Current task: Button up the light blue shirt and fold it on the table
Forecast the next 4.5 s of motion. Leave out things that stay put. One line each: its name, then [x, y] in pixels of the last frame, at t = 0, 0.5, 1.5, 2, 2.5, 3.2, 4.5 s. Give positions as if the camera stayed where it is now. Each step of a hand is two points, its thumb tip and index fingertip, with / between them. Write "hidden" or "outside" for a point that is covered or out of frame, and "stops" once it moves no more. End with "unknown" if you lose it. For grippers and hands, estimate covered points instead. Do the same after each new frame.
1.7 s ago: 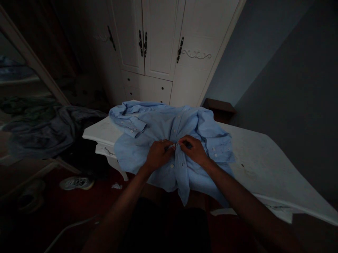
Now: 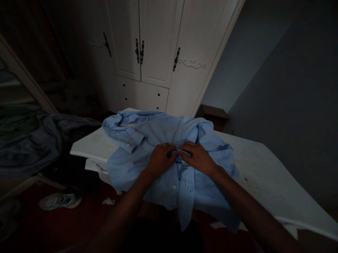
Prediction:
right hand: [179, 153]/[176, 152] [179, 151]/[176, 152] [178, 148]/[177, 146] [181, 149]/[173, 148] [180, 151]/[174, 151] [177, 149]/[173, 150] [185, 145]/[184, 146]

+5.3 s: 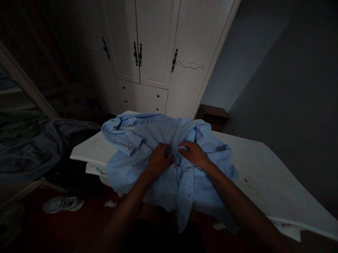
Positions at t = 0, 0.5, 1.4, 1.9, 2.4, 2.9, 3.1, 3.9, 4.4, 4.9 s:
left hand: [172, 154]/[172, 147] [178, 151]/[173, 148] [180, 146]/[180, 146] [179, 147]/[179, 147] [180, 146]/[181, 146] [180, 146]/[180, 147] [180, 145]/[181, 146] [178, 141]/[178, 140] [180, 145]/[180, 140] [180, 144]/[180, 141]
right hand: [179, 150]/[179, 151] [187, 153]/[189, 156] [181, 144]/[178, 141] [182, 147]/[177, 146] [183, 145]/[183, 142] [183, 145]/[183, 141] [183, 144]/[183, 141] [193, 141]/[188, 139] [181, 146]/[181, 139] [185, 140]/[183, 141]

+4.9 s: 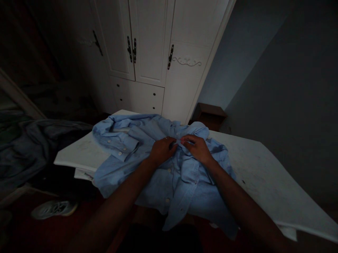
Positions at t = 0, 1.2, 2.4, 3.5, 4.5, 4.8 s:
right hand: [181, 141]/[179, 142] [179, 143]/[178, 142] [178, 140]/[176, 140] [177, 142]/[174, 134] [178, 139]/[175, 140] [178, 139]/[176, 139]

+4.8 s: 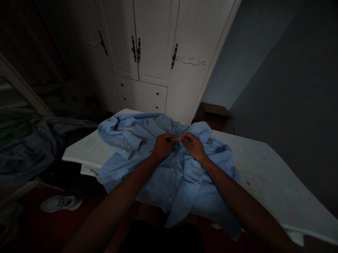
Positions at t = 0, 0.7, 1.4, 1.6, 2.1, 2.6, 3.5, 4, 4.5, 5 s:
left hand: [178, 141]/[178, 139] [171, 135]/[172, 137] [179, 141]/[174, 135] [177, 141]/[175, 138] [178, 142]/[175, 143] [179, 142]/[177, 141] [179, 141]/[181, 139] [182, 146]/[180, 142] [179, 145]/[180, 142] [180, 143]/[179, 143]
right hand: [181, 138]/[179, 138] [184, 137]/[183, 137] [193, 143]/[191, 142] [192, 148]/[191, 149] [177, 144]/[179, 139] [184, 140]/[181, 141] [183, 139]/[183, 141] [182, 141]/[182, 143] stops

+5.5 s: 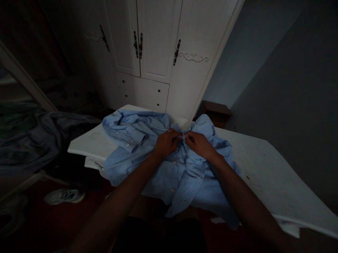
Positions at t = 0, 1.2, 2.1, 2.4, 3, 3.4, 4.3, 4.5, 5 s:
left hand: [181, 137]/[182, 137] [182, 137]/[181, 135] [177, 129]/[174, 128] [169, 130]/[171, 128] [180, 138]/[179, 131] [179, 138]/[181, 134] [183, 138]/[183, 136] [182, 137]/[182, 135] [180, 135]/[182, 135]
right hand: [185, 138]/[186, 142] [185, 136]/[178, 135] [189, 133]/[187, 133] [197, 132]/[195, 132] [189, 143]/[189, 144] [178, 141]/[182, 134] [185, 134]/[185, 138] stops

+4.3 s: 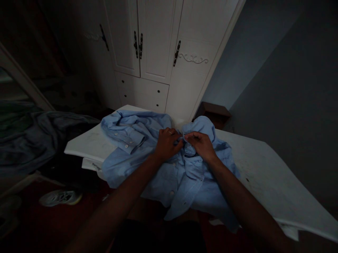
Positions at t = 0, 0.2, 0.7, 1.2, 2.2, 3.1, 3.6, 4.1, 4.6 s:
left hand: [182, 140]/[183, 137] [182, 139]/[182, 136] [180, 137]/[182, 136] [180, 138]/[181, 138] [180, 137]/[180, 136] [180, 140]/[182, 137] [178, 137]/[180, 135] [161, 124]/[160, 122] [145, 120]/[144, 122]
right hand: [185, 136]/[184, 139] [185, 136]/[185, 139] [184, 137]/[184, 139] [182, 138]/[181, 137] [184, 137]/[182, 138] [184, 138]/[183, 138] [184, 136]/[181, 133] [217, 123]/[219, 122] [239, 123]/[239, 122]

